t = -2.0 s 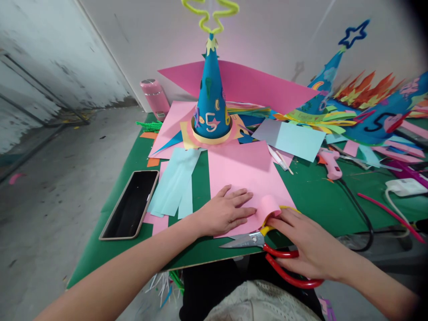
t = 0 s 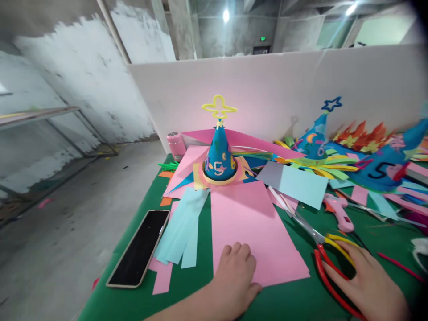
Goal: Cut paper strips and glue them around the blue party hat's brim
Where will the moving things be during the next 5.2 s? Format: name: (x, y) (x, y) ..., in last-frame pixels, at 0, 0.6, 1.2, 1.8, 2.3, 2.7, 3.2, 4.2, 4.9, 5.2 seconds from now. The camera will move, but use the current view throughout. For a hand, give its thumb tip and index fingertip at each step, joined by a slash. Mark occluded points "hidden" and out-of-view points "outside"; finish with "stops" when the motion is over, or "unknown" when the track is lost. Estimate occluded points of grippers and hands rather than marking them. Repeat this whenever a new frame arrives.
scissors with red and yellow handles: (325, 248) (323, 247) (323, 244) (327, 236) (323, 234) (333, 240) stops
pink paper strip: (262, 270) (257, 262) (185, 215) (186, 221) stops
left hand: (262, 289)/(253, 274) (249, 266)/(255, 265) (201, 218)/(198, 215) (258, 292)/(257, 251) (256, 296)/(256, 255) (255, 302)/(255, 257) (236, 274)/(244, 270) outside/(269, 272) outside/(267, 275) outside/(265, 276)
right hand: (325, 259)/(332, 242) (326, 256)/(334, 242) (326, 258)/(335, 242) (326, 247)/(336, 230) (319, 253)/(323, 232) (286, 268)/(270, 255) (287, 275)/(275, 267) (278, 254)/(283, 264) (281, 256)/(275, 242) (284, 255)/(277, 237)

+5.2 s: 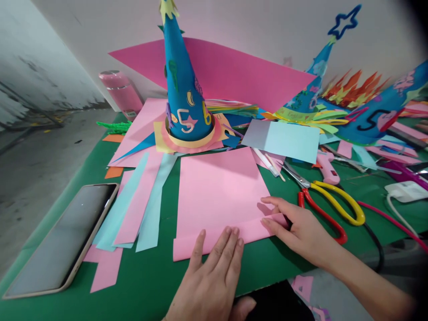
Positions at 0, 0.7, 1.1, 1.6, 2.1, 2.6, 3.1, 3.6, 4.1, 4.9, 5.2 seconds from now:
left hand: (255, 299)/(244, 245) (254, 297)/(244, 245) (236, 302)/(225, 250) (189, 314)/(177, 260) (243, 301)/(229, 249) (234, 293)/(227, 246) (237, 295)/(230, 247) (237, 295)/(225, 250) (199, 308)/(188, 258) (249, 270)/(237, 233) (257, 238)/(245, 228)
right hand: (267, 219)/(259, 201) (258, 271)/(242, 244) (252, 272)/(239, 244) (253, 274)/(239, 245) (249, 281)/(234, 252) (275, 274)/(265, 233) (292, 267)/(287, 227) (252, 282)/(242, 252) (249, 288)/(238, 253) (340, 243)/(331, 218) (332, 202)/(323, 187)

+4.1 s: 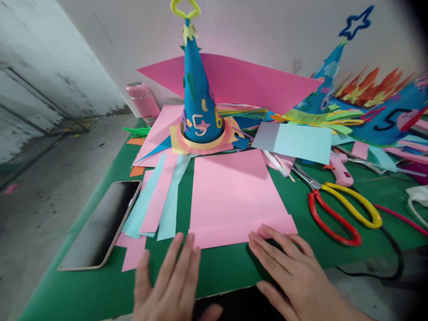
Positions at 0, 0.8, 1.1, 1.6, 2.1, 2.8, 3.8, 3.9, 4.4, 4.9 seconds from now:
scissors with red and yellow handles: (329, 198) (329, 198) (324, 197) (352, 202) (372, 252) (346, 253) (346, 245) (340, 248) (341, 251) (337, 255)
left hand: (212, 293)/(202, 248) (259, 262)/(247, 228) (266, 234)/(255, 224) (256, 225)/(251, 233) (258, 224)/(255, 234) (259, 224)/(257, 234) (264, 227)/(257, 239) (265, 228)/(258, 238) (275, 250)/(285, 232) (275, 255)/(286, 234)
right hand: (258, 279)/(248, 246) (351, 243)/(342, 218) (344, 203)/(335, 188) (373, 200)/(363, 191) (374, 267)/(358, 234) (359, 261)/(333, 232) (360, 254)/(334, 224) (356, 256)/(331, 228) (355, 263)/(336, 231) (353, 267)/(331, 233)

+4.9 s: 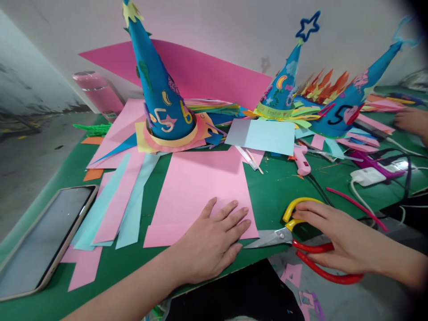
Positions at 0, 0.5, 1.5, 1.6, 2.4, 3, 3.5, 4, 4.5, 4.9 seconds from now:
scissors with red and yellow handles: (296, 238) (296, 240) (276, 241) (281, 236) (277, 232) (270, 235) (262, 239) (261, 239) (260, 241) (255, 242)
left hand: (240, 247)/(252, 225) (238, 247)/(253, 227) (241, 250)/(255, 221) (250, 243)/(258, 215) (224, 226)/(243, 219) (226, 225)/(242, 220) (226, 227)/(243, 220) (227, 219)/(240, 210) (202, 237)/(223, 228) (204, 237)/(224, 229)
right hand: (308, 246)/(291, 219) (305, 248)/(289, 220) (290, 249)/(273, 223) (294, 244)/(278, 218) (293, 241)/(274, 217) (286, 242)/(267, 219) (276, 247)/(255, 227) (275, 250)/(256, 227) (273, 250)/(255, 227) (269, 251)/(249, 230)

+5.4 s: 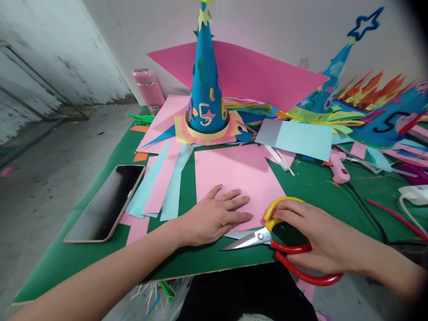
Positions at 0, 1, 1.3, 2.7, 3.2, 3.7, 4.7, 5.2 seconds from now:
scissors with red and yellow handles: (275, 238) (261, 241) (256, 241) hidden hidden (306, 178) (315, 172) (315, 172)
pink paper strip: hidden hidden hidden (256, 219) (155, 171) (151, 181) stops
right hand: (292, 251)/(270, 227) (275, 252)/(255, 230) (270, 253)/(249, 231) unknown

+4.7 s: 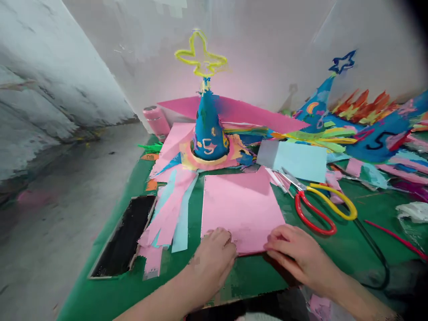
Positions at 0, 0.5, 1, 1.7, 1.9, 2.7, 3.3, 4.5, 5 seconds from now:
left hand: (231, 251)/(232, 259) (248, 273)/(255, 247) (253, 286)/(255, 238) (262, 295)/(250, 245) (263, 297)/(248, 246) (266, 297)/(249, 248) (267, 303)/(249, 250) (247, 312)/(233, 262) (260, 307)/(243, 258)
right hand: (272, 252)/(264, 252) (267, 235)/(267, 242) (266, 232)/(272, 243) (265, 231)/(271, 239) (265, 231)/(273, 238) (266, 238)/(272, 244) (270, 239)/(269, 235) (263, 286)/(249, 257) (263, 295)/(252, 258)

